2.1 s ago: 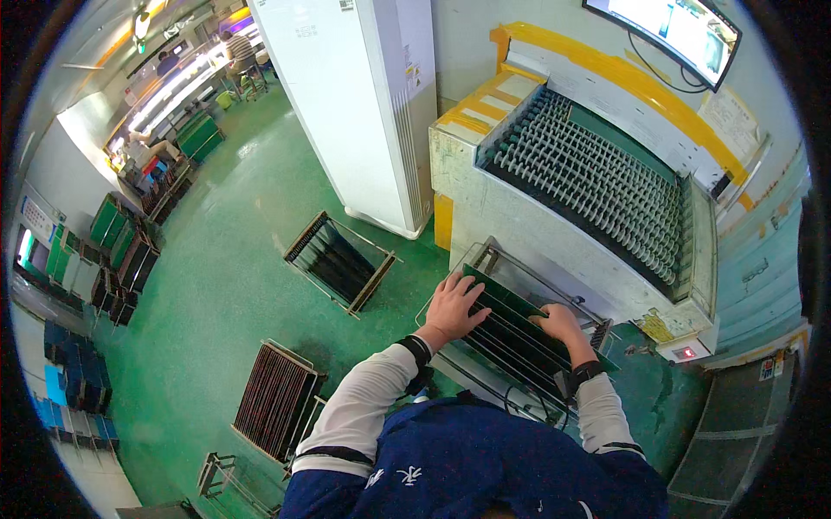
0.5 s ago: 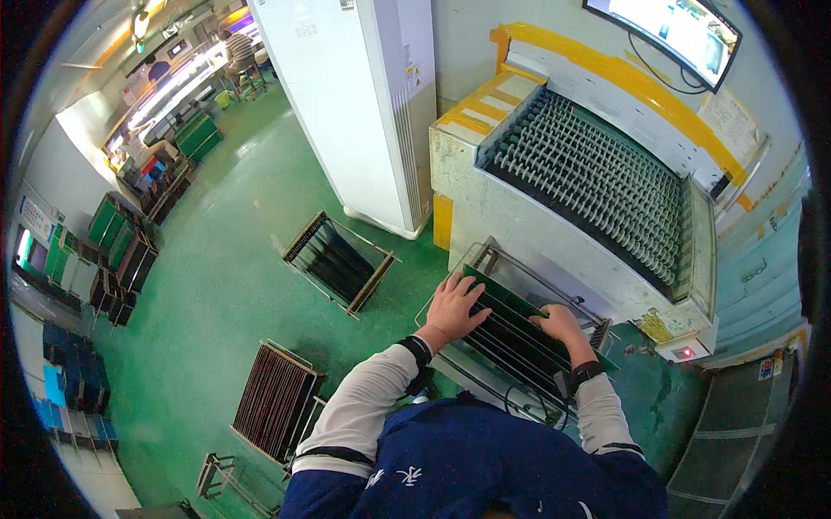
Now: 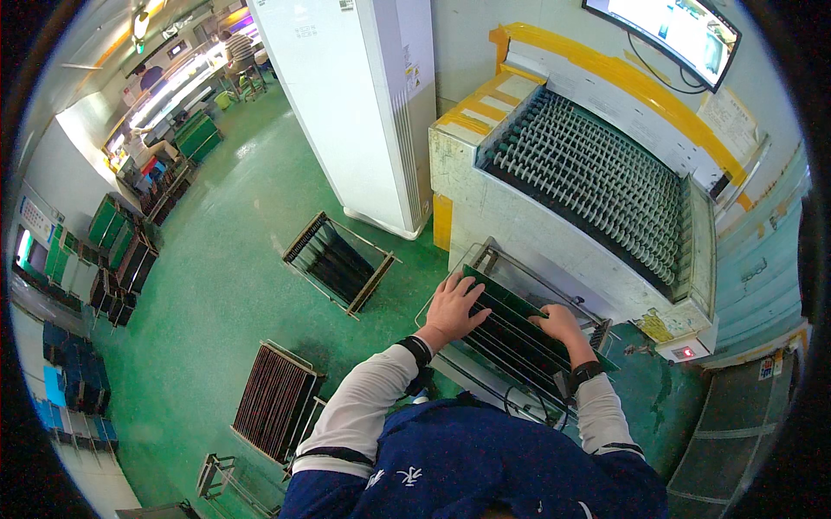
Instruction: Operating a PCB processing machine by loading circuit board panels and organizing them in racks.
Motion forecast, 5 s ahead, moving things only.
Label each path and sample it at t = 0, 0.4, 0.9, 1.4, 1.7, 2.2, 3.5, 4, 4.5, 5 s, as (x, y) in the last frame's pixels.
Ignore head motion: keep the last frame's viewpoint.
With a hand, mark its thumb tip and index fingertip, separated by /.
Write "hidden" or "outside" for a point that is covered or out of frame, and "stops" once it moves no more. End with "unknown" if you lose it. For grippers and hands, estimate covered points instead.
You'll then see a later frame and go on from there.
green circuit board panel: (517, 311) (517, 311) (517, 311) (517, 311) (517, 311) (520, 311) (627, 179) (615, 152) stops
right hand: (529, 320)/(541, 314) (529, 320)/(540, 314) (530, 320)/(540, 315) (529, 320)/(541, 314) (530, 320)/(540, 314) (532, 322)/(540, 316) (636, 213)/(635, 212) (623, 190)/(615, 191) (603, 202)/(614, 193) (601, 186)/(612, 178)

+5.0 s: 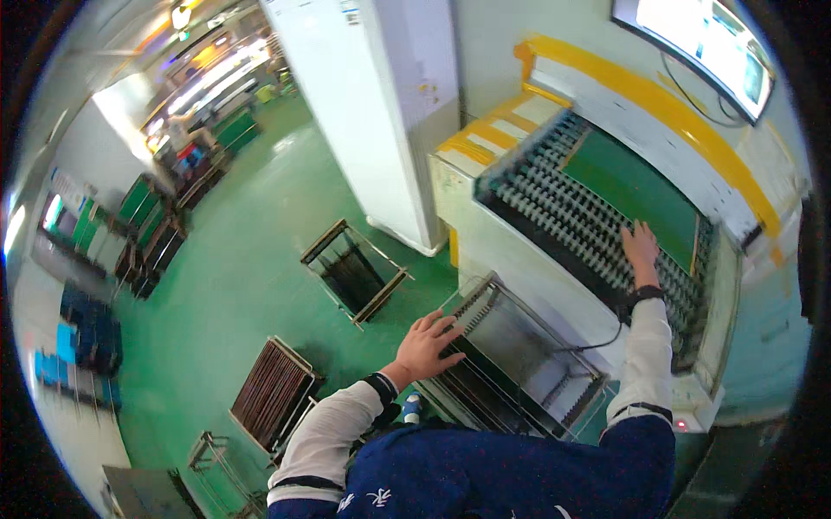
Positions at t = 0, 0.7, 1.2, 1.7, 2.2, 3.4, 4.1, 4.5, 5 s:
green circuit board panel: (500, 383) (500, 383) (500, 383) (500, 383) (478, 365) (602, 257) (601, 259) (609, 253) (608, 253)
left hand: (460, 356)/(462, 328) (466, 351)/(463, 320) (473, 350)/(472, 319) (474, 353)/(473, 322) (466, 356)/(452, 346) stops
right hand: (624, 229)/(638, 221) (596, 242)/(597, 234) (528, 354)/(535, 360) (525, 358)/(541, 364) (516, 373)/(525, 369) (643, 323)/(643, 320) (604, 305)/(586, 311) (608, 295)/(591, 302) (611, 292)/(591, 297)

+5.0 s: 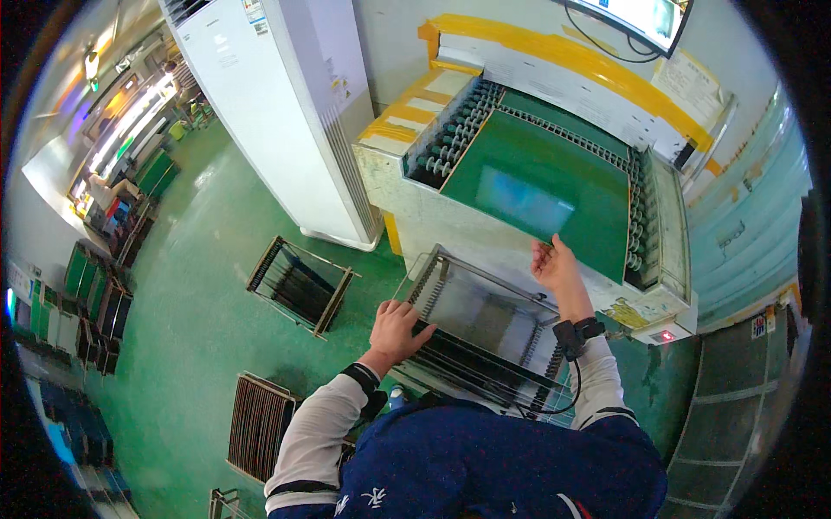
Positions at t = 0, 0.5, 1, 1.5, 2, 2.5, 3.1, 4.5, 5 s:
green circuit board panel: (545, 188) (516, 193) stops
right hand: (555, 233)/(538, 242) (487, 337)/(488, 339) (486, 347)/(488, 347) stops

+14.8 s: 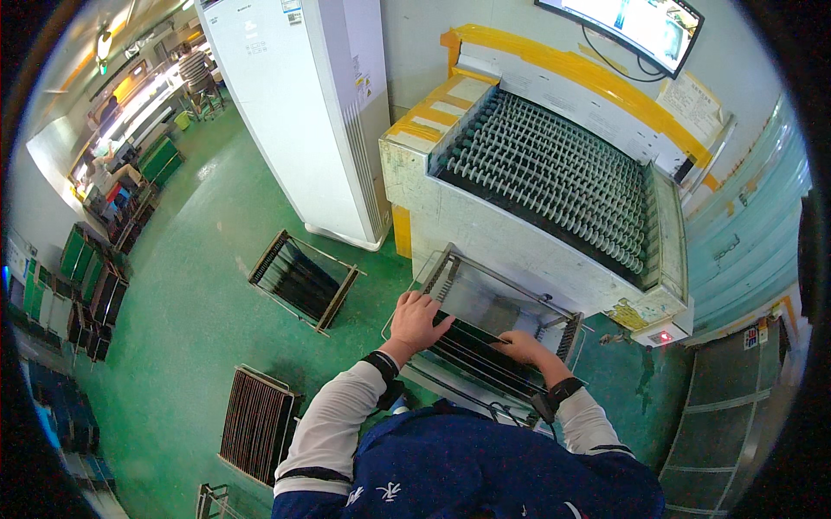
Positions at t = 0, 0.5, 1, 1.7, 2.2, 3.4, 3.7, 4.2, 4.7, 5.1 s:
green circuit board panel: (475, 336) (475, 336) (475, 336) (481, 333) (516, 298) (565, 150) stops
left hand: (450, 319)/(438, 308) (451, 319)/(437, 308) (451, 319)/(438, 307) (453, 327)/(435, 310) (455, 334)/(433, 323) (453, 330)/(430, 323) (450, 331)/(427, 323) (456, 327)/(435, 316) (459, 329)/(440, 312) (455, 334)/(440, 307)
right hand: (491, 347)/(498, 345) (491, 347)/(498, 346) (491, 346)/(498, 345) (499, 345)/(510, 342) (571, 305)/(585, 299) (569, 176)/(561, 183) (537, 191)/(532, 198) (496, 349)/(493, 343) (505, 351)/(507, 346) (507, 347)/(514, 339)

